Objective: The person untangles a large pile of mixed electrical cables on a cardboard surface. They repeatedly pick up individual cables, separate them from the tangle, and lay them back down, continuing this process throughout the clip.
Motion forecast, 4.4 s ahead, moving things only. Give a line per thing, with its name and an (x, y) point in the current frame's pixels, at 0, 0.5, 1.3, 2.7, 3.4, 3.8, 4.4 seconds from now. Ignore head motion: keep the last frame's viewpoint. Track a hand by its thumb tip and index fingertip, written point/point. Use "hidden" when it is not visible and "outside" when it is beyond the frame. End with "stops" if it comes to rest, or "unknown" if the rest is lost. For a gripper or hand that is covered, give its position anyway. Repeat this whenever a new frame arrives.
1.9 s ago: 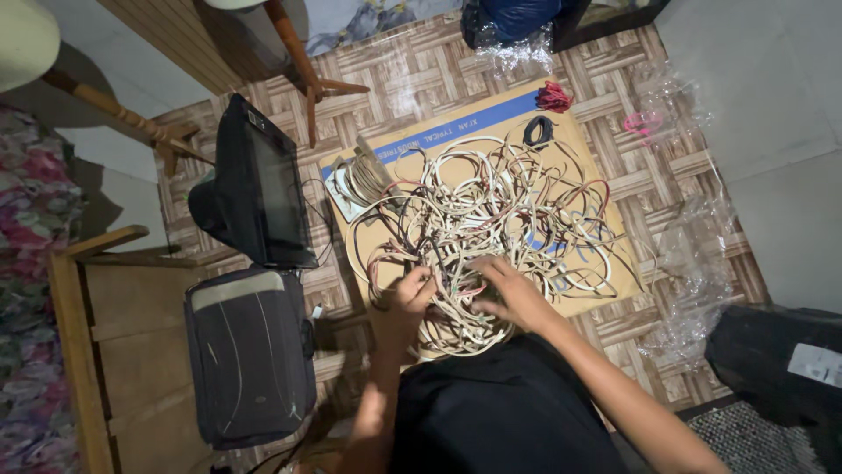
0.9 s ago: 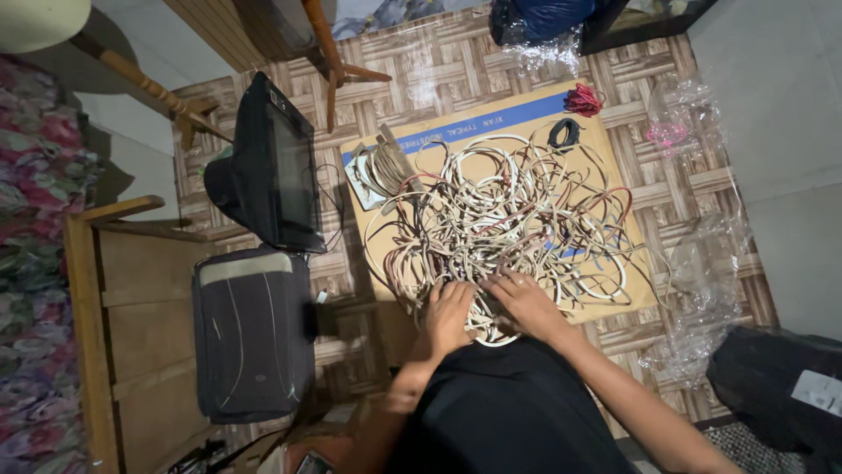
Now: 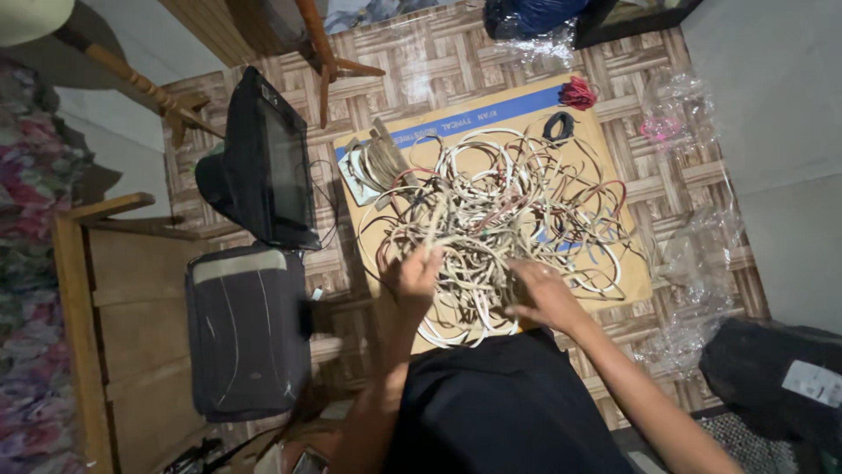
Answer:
left hand: (437, 259)/(437, 265) (429, 258)/(427, 257) (451, 297)/(455, 292) (480, 325)/(474, 314) (499, 330)/(496, 315) (447, 313)/(424, 316) (409, 244)/(396, 229)
right hand: (509, 306)/(513, 269) (583, 198)/(579, 209) (512, 273)/(510, 242) (500, 302)/(496, 258) (482, 255)/(476, 223) (510, 233)/(520, 220) (507, 230)/(514, 207)

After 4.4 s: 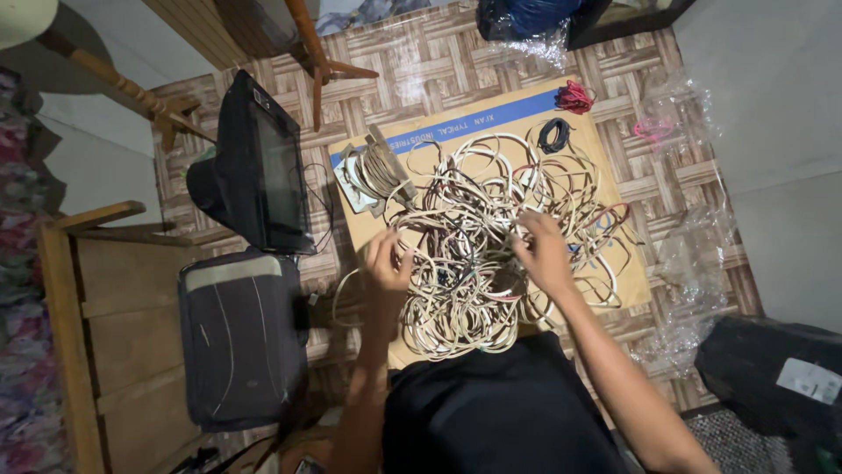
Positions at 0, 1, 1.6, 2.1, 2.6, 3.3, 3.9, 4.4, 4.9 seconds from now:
tangled pile of mixed electrical cables: (482, 242) (488, 236) (533, 253) (543, 255) (518, 254) (474, 238) (476, 229) (493, 222) (486, 223)
left hand: (412, 252)/(399, 235) (419, 277)/(416, 268) (518, 306)/(527, 286) (553, 282)/(543, 246) (508, 322)/(469, 293) (461, 317)/(462, 296) (427, 212)/(426, 211) (420, 207)/(415, 179) (364, 162)/(360, 143)
right hand: (514, 238)/(521, 214) (616, 229)/(601, 230) (567, 271)/(561, 253) (560, 327)/(544, 291) (627, 181)/(620, 194) (505, 272)/(503, 267) (506, 277)/(512, 267) (516, 258)/(509, 261) (703, 250)/(695, 247)

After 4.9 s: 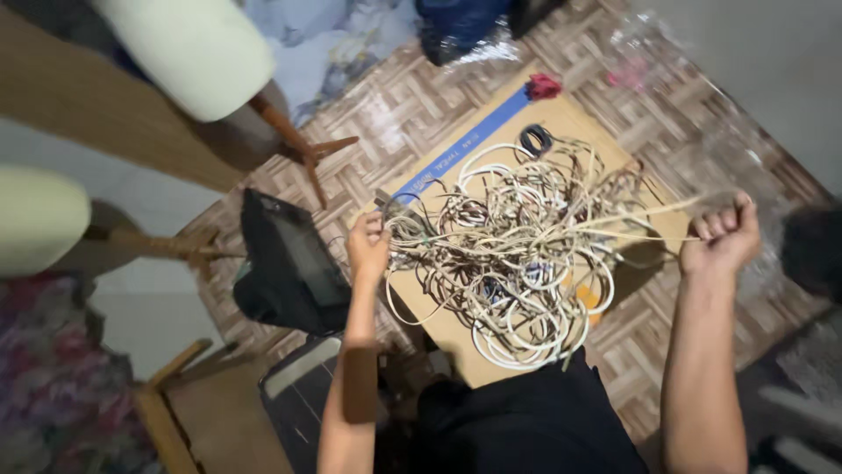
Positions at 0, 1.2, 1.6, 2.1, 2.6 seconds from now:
tangled pile of mixed electrical cables: (516, 245) (506, 286) (533, 284) (543, 277) (536, 263)
left hand: (389, 229)/(380, 215) (409, 297)/(411, 285) (476, 381)/(480, 347) (498, 346)/(496, 337) (440, 292)/(436, 298)
right hand: (741, 196)/(732, 197) (546, 328)/(553, 317) (564, 331)/(583, 303) (555, 246)/(568, 215) (585, 324)/(607, 316)

